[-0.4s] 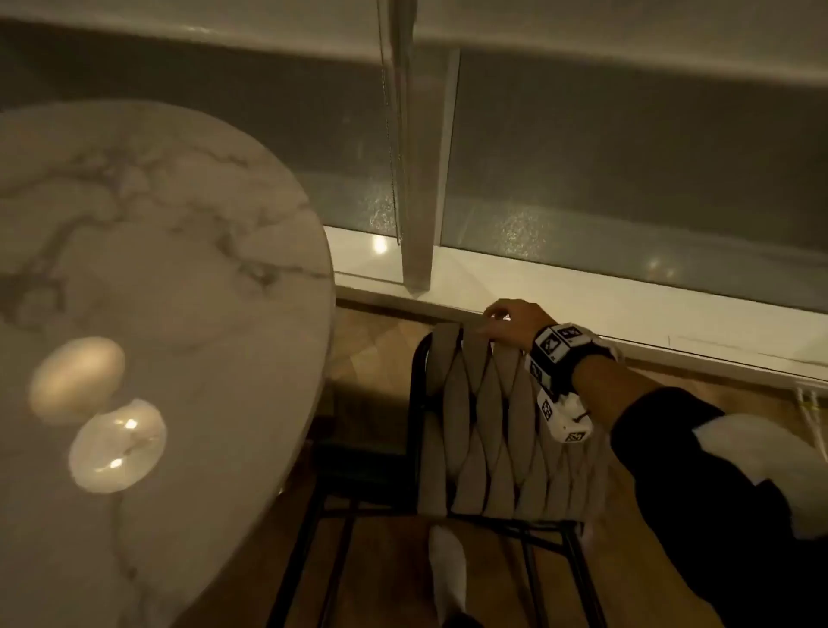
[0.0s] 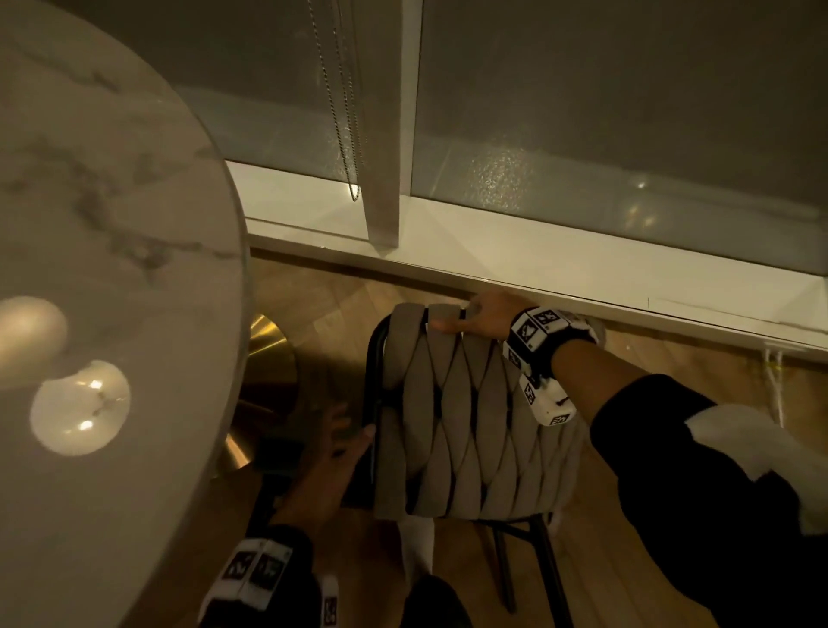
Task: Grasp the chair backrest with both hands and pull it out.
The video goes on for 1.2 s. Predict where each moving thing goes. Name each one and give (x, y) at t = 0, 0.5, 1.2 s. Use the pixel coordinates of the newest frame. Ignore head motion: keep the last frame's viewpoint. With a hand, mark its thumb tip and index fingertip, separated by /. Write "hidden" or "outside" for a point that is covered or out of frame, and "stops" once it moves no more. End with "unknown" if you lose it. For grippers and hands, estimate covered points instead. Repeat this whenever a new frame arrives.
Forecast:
chair with woven grey backrest: (446, 421) (486, 439) (581, 624)
left hand: (373, 427)/(357, 402) (432, 374)/(427, 370) (523, 519)/(475, 418)
right hand: (428, 323)/(472, 332) (504, 348)/(546, 346) (570, 525)/(628, 424)

